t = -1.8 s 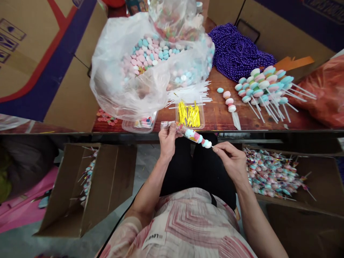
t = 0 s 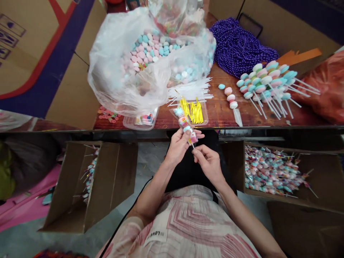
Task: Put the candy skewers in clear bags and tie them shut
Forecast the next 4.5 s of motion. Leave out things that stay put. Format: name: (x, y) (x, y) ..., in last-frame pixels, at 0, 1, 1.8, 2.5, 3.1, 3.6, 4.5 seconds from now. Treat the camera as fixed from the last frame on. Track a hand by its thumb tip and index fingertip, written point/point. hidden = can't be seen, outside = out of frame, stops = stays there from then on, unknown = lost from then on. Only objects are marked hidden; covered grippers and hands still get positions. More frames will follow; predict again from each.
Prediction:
blue and white candy skewer: (186, 126) (160, 118) (166, 115) (169, 110) (185, 111) (195, 118) (195, 120)
small clear printed bag: (185, 125) (160, 118) (166, 115) (169, 110) (185, 111) (195, 118) (195, 120)
gold twist tie: hidden hidden hidden (193, 110) (177, 124) (190, 135) (195, 139)
left hand: (193, 129)/(195, 128) (166, 128)/(171, 125) (169, 127)/(169, 130) (171, 121)/(168, 123) (183, 127)/(179, 127) (190, 130)/(187, 133) (196, 135)/(191, 136)
right hand: (194, 150)/(196, 158) (190, 115)/(190, 118) (189, 114)/(189, 113) (194, 108)/(192, 109) (183, 126)/(186, 132) (192, 133)/(196, 137) (199, 141)/(193, 138)

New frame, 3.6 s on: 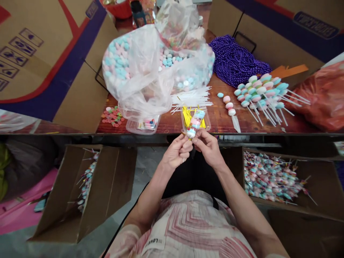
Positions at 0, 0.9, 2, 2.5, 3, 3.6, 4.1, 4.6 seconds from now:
blue and white candy skewer: (196, 124) (196, 125) (231, 141) (278, 157) hidden hidden hidden hidden
small clear printed bag: (196, 124) (196, 125) (231, 140) (278, 157) hidden hidden hidden hidden
gold twist tie: (191, 140) (195, 144) (235, 159) hidden hidden hidden hidden hidden
large plastic bag of candies: (156, 70) (156, 70) (156, 70) (156, 70) (156, 70) (154, 69) (152, 58) (152, 62)
small clear printed bag: hidden hidden hidden hidden hidden hidden (142, 71) (121, 77)
left hand: (191, 135)/(188, 138) (197, 140)/(191, 141) (243, 160)/(243, 162) (185, 134)/(188, 137) (150, 115)/(149, 115) (141, 114)/(143, 111) (139, 62)/(136, 64) (121, 76)/(117, 79)
right hand: (193, 138)/(196, 142) (200, 145)/(194, 142) (240, 169)/(228, 173) (262, 168)/(256, 169) (213, 151)/(210, 149) (191, 159)/(188, 159) (180, 161)/(177, 163) (182, 161)/(178, 164)

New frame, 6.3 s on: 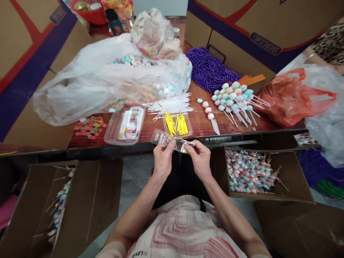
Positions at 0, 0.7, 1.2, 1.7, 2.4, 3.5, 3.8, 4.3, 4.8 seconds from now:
pink and white candy skewer: (208, 110) (208, 110) (207, 113) (192, 137) (182, 142) (176, 143) (174, 145) (174, 145) (177, 144)
small clear printed bag: (171, 142) (173, 134) (162, 132) (162, 133) (161, 135) (159, 129) (157, 130) (160, 129) (159, 132)
left hand: (177, 141)/(173, 142) (168, 128)/(166, 133) (156, 126)/(155, 130) (157, 126)/(156, 130) (161, 129)/(161, 132) (163, 130)/(167, 133) (161, 130)/(166, 133) (166, 133)/(170, 135) (166, 133)/(169, 136)
right hand: (185, 145)/(187, 150) (208, 121)/(208, 126) (214, 125)/(213, 127) (206, 144)/(205, 148) (197, 151)/(196, 155) (187, 154)/(185, 159) (182, 155)/(182, 159) (182, 156)/(182, 160) (188, 154)/(186, 157)

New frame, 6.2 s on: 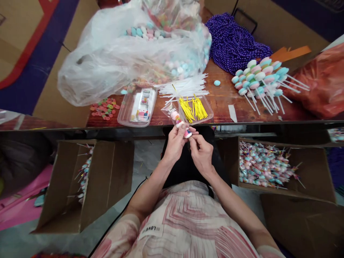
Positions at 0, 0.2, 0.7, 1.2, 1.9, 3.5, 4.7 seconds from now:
pink and white candy skewer: (181, 125) (176, 124) (176, 125) (175, 126) (164, 121) (180, 109) (202, 122)
small clear printed bag: (177, 120) (172, 119) (172, 120) (173, 123) (164, 121) (180, 109) (203, 121)
gold twist tie: hidden hidden hidden hidden hidden (171, 120) (193, 135)
left hand: (184, 122)/(187, 125) (178, 119)/(183, 124) (181, 123)/(184, 127) (181, 127)/(184, 126) (177, 132)/(182, 127) (177, 122)/(173, 124) (195, 133)/(192, 133)
right hand: (191, 138)/(188, 143) (189, 140)/(186, 144) (188, 142)/(184, 144) (187, 145)/(187, 152) (178, 134)/(179, 145) (177, 124)/(181, 130) (196, 134)/(194, 136)

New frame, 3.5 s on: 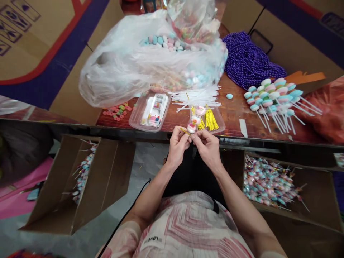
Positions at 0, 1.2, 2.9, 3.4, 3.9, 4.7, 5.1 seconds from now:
pink and white candy skewer: (195, 120) (217, 136) hidden hidden hidden hidden hidden
small clear printed bag: (195, 120) (218, 135) hidden hidden hidden hidden hidden
gold twist tie: (185, 130) (206, 149) hidden hidden hidden hidden hidden
small clear printed bag: hidden hidden (157, 111) (160, 112) (207, 137) (205, 141) (211, 132)
left hand: (191, 133)/(186, 134) (210, 147)/(205, 146) (159, 113)/(158, 109) (163, 107)/(160, 111) (203, 141)/(202, 145) (207, 137)/(200, 137) (212, 127)/(203, 128)
right hand: (191, 135)/(194, 141) (209, 147)/(207, 149) unknown

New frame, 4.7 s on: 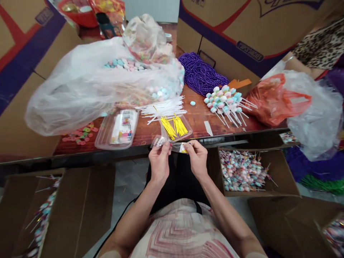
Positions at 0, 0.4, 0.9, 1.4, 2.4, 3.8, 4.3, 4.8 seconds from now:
small clear printed bag: (172, 145) (176, 136) (166, 128) (158, 126) (159, 134) (166, 137) (160, 137) (136, 137)
white, pink and green candy skewer: hidden hidden hidden (194, 117) (184, 139) (167, 138) (158, 136) (136, 137)
left hand: (170, 141)/(167, 143) (173, 132)/(168, 134) (158, 121)/(156, 126) (150, 121)/(150, 126) (157, 128)/(155, 131) (174, 141)/(172, 137) (170, 145)/(173, 145) (142, 148)/(149, 143)
right hand: (186, 143)/(187, 151) (192, 131)/(197, 143) (228, 105)/(226, 106) (209, 127)/(207, 128) (204, 144)/(202, 146) (180, 155)/(177, 156) (173, 158)/(172, 161) (152, 154)/(154, 162)

